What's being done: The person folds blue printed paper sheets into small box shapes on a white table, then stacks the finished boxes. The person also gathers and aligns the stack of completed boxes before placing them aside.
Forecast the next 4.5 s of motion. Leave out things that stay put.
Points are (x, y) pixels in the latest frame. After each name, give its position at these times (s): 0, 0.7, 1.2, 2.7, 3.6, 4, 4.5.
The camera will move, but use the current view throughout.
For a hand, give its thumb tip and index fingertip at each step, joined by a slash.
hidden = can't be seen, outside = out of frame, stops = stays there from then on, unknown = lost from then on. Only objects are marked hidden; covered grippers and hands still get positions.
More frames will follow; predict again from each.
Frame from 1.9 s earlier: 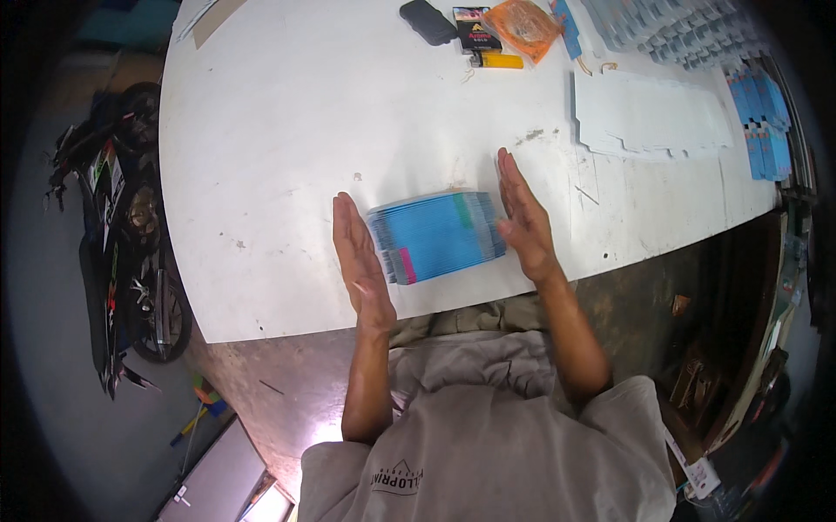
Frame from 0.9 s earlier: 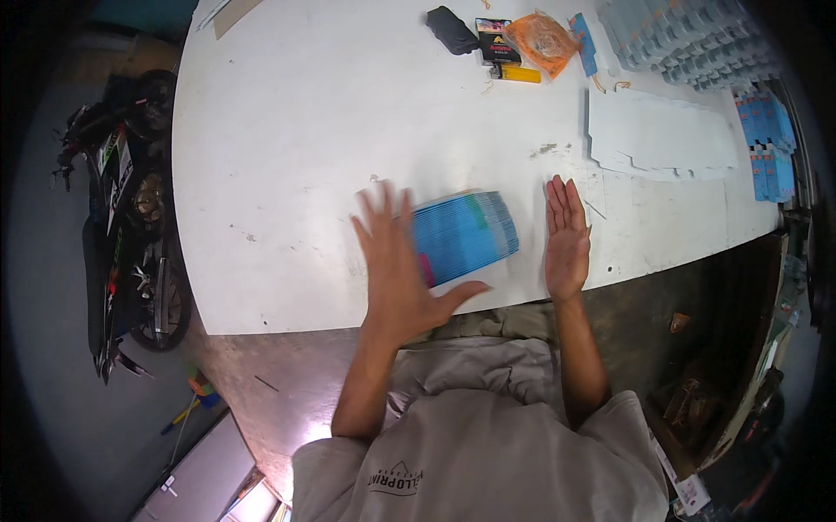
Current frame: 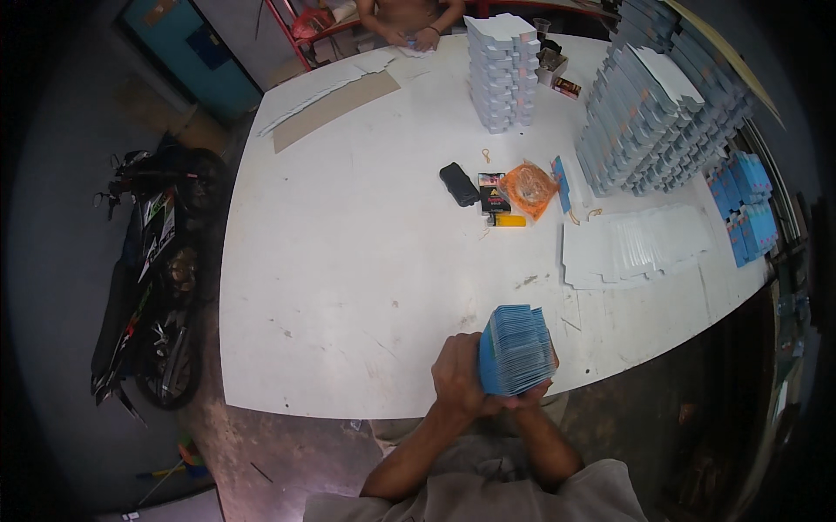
stack of folded blue boxes: (515, 350) (496, 360) (359, 330) (374, 317) stops
fanned pile of white box blanks: (634, 245) (634, 245) (634, 245) (654, 245) (650, 250) (645, 264) (629, 305)
left hand: (525, 396)/(482, 334) (493, 383)/(465, 337) (366, 350)/(334, 322) (631, 345)/(651, 301) (632, 357)/(655, 309) (633, 372)/(656, 325) (625, 416)/(651, 370)
right hand: (538, 373)/(513, 329) (491, 386)/(489, 351) (559, 332)/(575, 308) (690, 256)/(699, 264) (668, 241)/(693, 258) (668, 252)/(692, 266) (671, 298)/(693, 306)

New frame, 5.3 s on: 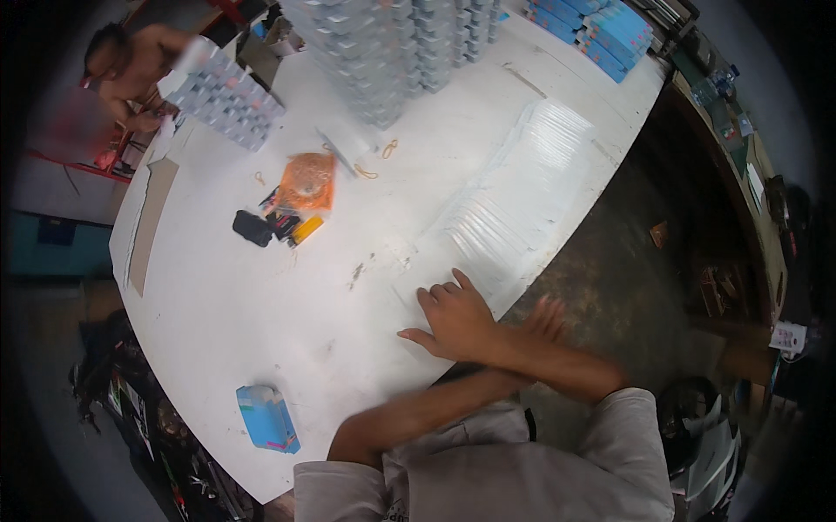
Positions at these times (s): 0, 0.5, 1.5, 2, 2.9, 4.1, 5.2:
stack of folded blue boxes: (266, 418) (265, 410) (255, 460) stops
fanned pile of white box blanks: (503, 215) (476, 243) stops
left hand: (550, 357)/(562, 325) (291, 416)/(241, 409) (387, 390)/(379, 352) (402, 395)/(374, 355) (400, 387)/(389, 351) (407, 381)/(402, 347) (407, 382)/(409, 348)
right hand: (406, 333)/(425, 295) (429, 317)/(428, 298) (391, 367)/(393, 361) (396, 366)/(403, 355) (412, 344)/(408, 324) (438, 332)/(433, 314) (437, 348)/(426, 328)

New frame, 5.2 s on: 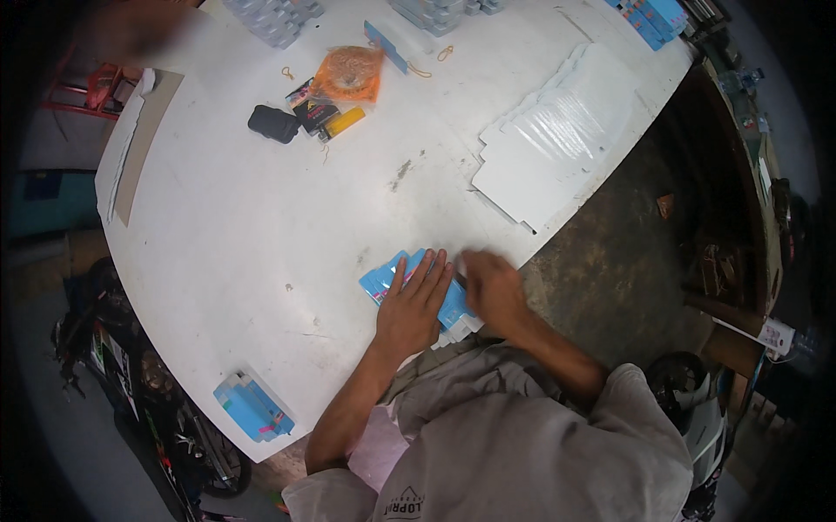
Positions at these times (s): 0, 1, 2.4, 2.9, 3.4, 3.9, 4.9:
blue printed box blank: hidden hidden hidden hidden (509, 200) (460, 259) hidden
left hand: (439, 307)/(446, 267) (452, 305)/(453, 265) (456, 305)/(459, 267) (461, 308)/(461, 264) (465, 297)/(465, 253) (464, 298)/(465, 254) (475, 294)/(472, 251)
right hand: (476, 269)/(467, 245) (505, 216)/(507, 190) (484, 234)/(483, 203) (498, 234)/(490, 204) (515, 207)/(514, 176) (509, 199)/(518, 166) (553, 363)/(577, 357)

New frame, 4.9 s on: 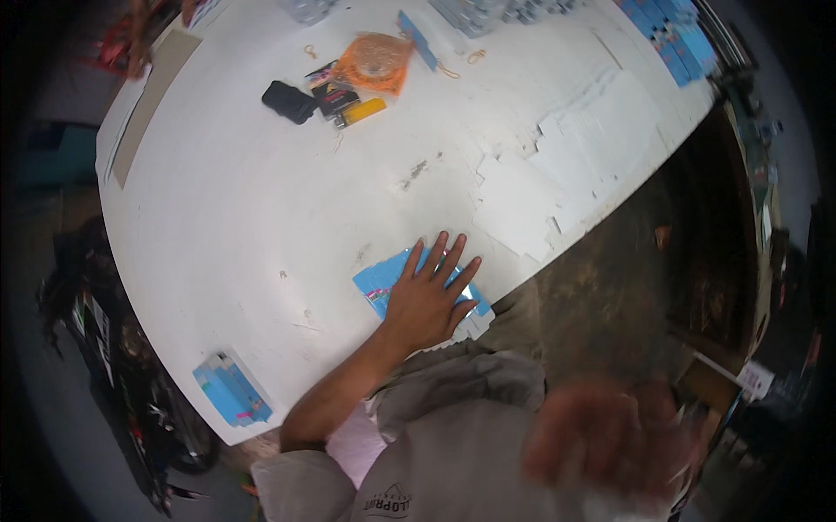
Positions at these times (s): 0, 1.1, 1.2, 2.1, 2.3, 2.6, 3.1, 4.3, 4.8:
blue printed box blank: hidden (559, 190) (560, 188) (472, 256) (478, 256) (476, 259) hidden hidden hidden
blue printed box blank: hidden hidden hidden hidden hidden hidden hidden (514, 230) (473, 269)
right hand: (553, 385)/(579, 383) (537, 224)/(543, 200) (534, 225)/(541, 201) (493, 269)/(488, 239) (521, 225)/(523, 210) (491, 269)/(488, 256) (523, 237)/(525, 207) (510, 248)/(518, 222) (548, 209)/(559, 181)

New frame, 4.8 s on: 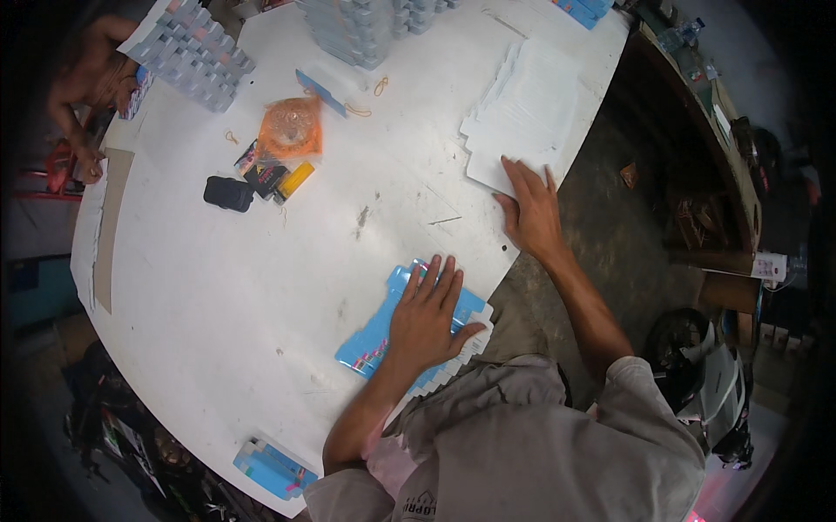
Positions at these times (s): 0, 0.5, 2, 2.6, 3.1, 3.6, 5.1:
blue printed box blank: hidden hidden hidden (482, 215) (453, 283) hidden hidden
blue printed box blank: hidden hidden hidden hidden (516, 155) (495, 223) hidden
right hand: (497, 206)/(496, 175) (484, 245)/(480, 223) (491, 212)/(483, 188) (495, 220)/(486, 193) (506, 194)/(502, 165) (468, 269)/(480, 239) (496, 209)/(487, 193)

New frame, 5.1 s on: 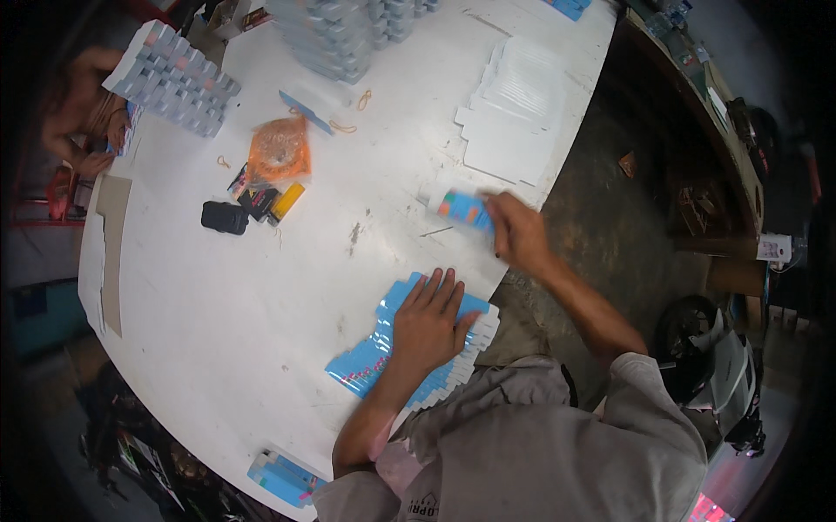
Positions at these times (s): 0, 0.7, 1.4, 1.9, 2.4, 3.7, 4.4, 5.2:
blue printed box blank: hidden hidden hidden (480, 207) (448, 276) hidden hidden hidden
blue printed box blank: hidden hidden hidden hidden hidden (508, 131) (499, 149) (478, 200)
right hand: (487, 216)/(476, 200) (482, 226)/(467, 200) (476, 240)/(465, 223) (485, 224)/(477, 193) (508, 165)/(504, 142) (495, 195)/(490, 177) (504, 190)/(497, 167) (493, 205)/(479, 180)

